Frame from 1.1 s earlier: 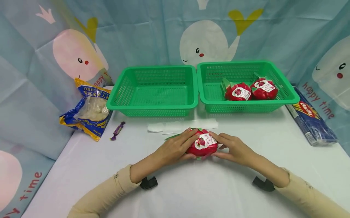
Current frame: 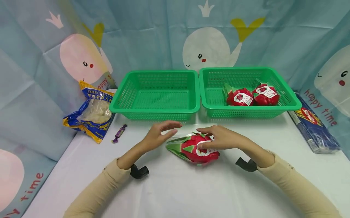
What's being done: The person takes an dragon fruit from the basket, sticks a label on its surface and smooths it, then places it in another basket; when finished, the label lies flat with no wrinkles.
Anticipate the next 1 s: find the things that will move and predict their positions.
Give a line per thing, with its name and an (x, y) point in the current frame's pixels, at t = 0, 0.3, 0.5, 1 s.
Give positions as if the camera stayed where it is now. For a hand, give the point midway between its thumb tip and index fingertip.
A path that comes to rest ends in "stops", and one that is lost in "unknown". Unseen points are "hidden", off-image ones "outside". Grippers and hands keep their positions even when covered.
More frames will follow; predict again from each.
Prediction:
red dragon fruit with label: (198, 149) (198, 149) (198, 150) (201, 142)
left hand: (176, 131) (158, 116) (151, 113) (150, 113)
right hand: (194, 140) (188, 143) (189, 147) (194, 134)

